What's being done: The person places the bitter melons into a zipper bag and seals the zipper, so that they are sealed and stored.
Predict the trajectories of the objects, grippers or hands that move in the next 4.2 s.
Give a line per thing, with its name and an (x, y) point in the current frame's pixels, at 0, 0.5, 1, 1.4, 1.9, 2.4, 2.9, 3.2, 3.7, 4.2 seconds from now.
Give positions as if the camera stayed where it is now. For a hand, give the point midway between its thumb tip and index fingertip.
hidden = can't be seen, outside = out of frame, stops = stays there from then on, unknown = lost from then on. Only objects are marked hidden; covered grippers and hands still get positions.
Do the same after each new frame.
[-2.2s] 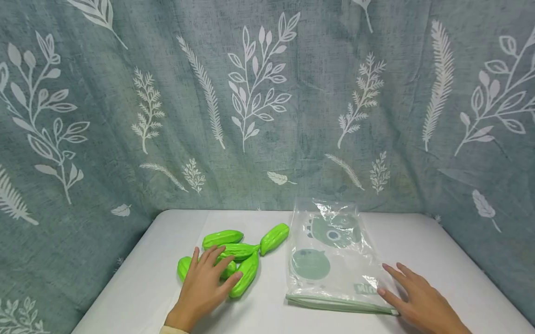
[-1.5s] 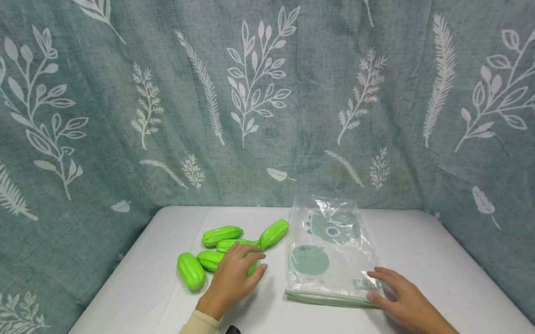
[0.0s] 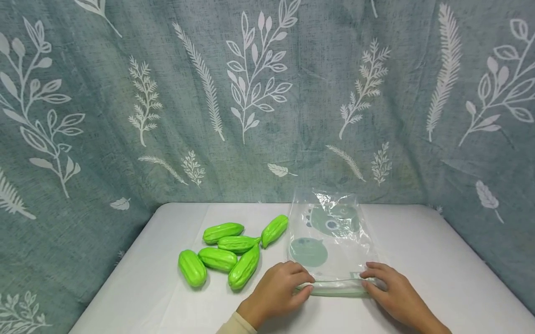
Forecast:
left hand: (317, 281) (323, 295) (323, 296) (321, 295) (323, 293) (322, 291) (322, 291) (322, 292) (318, 278) (316, 267)

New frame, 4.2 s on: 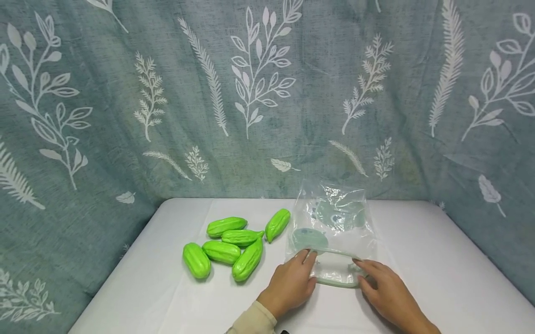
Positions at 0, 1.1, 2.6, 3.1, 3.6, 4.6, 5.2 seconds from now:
left hand: (319, 260) (321, 252) (282, 257) (259, 247) (252, 249) (254, 255) (259, 261)

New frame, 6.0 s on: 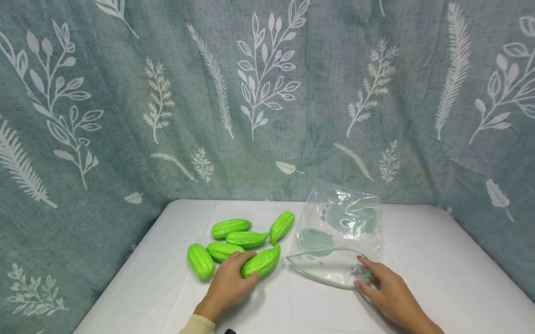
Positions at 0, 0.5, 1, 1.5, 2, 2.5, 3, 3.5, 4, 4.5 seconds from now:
green bitter melon: (261, 263) (269, 264) (272, 265) (282, 271) (286, 272) (295, 278) (301, 279) (306, 278) (309, 274) (315, 274)
left hand: (264, 259) (269, 257) (273, 256) (284, 268) (289, 271) (296, 272) (302, 272) (308, 274) (312, 271) (317, 271)

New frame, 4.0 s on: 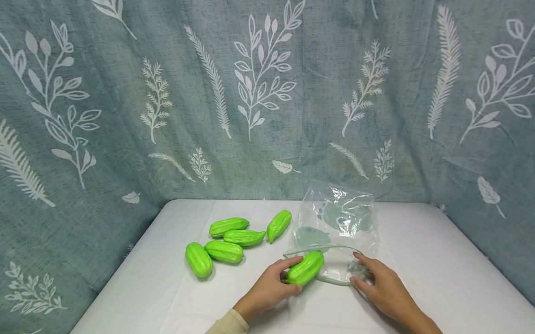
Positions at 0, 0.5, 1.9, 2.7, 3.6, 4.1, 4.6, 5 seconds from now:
green bitter melon: (305, 269) (310, 268) (323, 265) (326, 265) (325, 263) (326, 261) (330, 256) (330, 255)
left hand: (309, 268) (313, 267) (324, 265) (327, 265) (327, 269) (332, 274) stops

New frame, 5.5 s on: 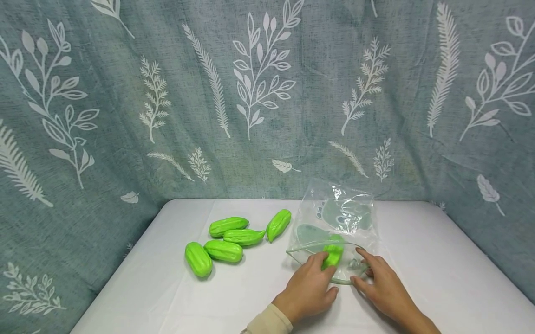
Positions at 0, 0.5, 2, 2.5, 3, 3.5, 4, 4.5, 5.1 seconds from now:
green bitter melon: (333, 252) (333, 251) (334, 248) (336, 247) (337, 246) (337, 245) (337, 244) stops
left hand: (339, 273) (340, 274) (343, 278) (346, 276) (348, 275) stops

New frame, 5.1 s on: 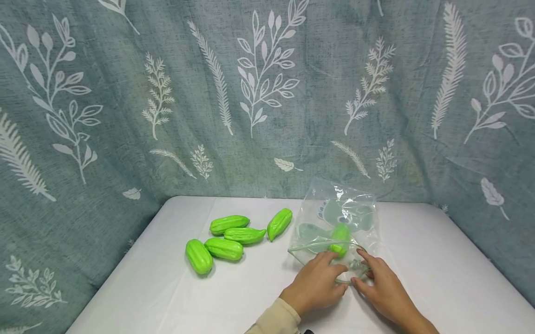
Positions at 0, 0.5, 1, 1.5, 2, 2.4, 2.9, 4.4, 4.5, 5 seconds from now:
left hand: (350, 272) (326, 268) (290, 256) (265, 249) (249, 244) (235, 239) (209, 236) (200, 239) stops

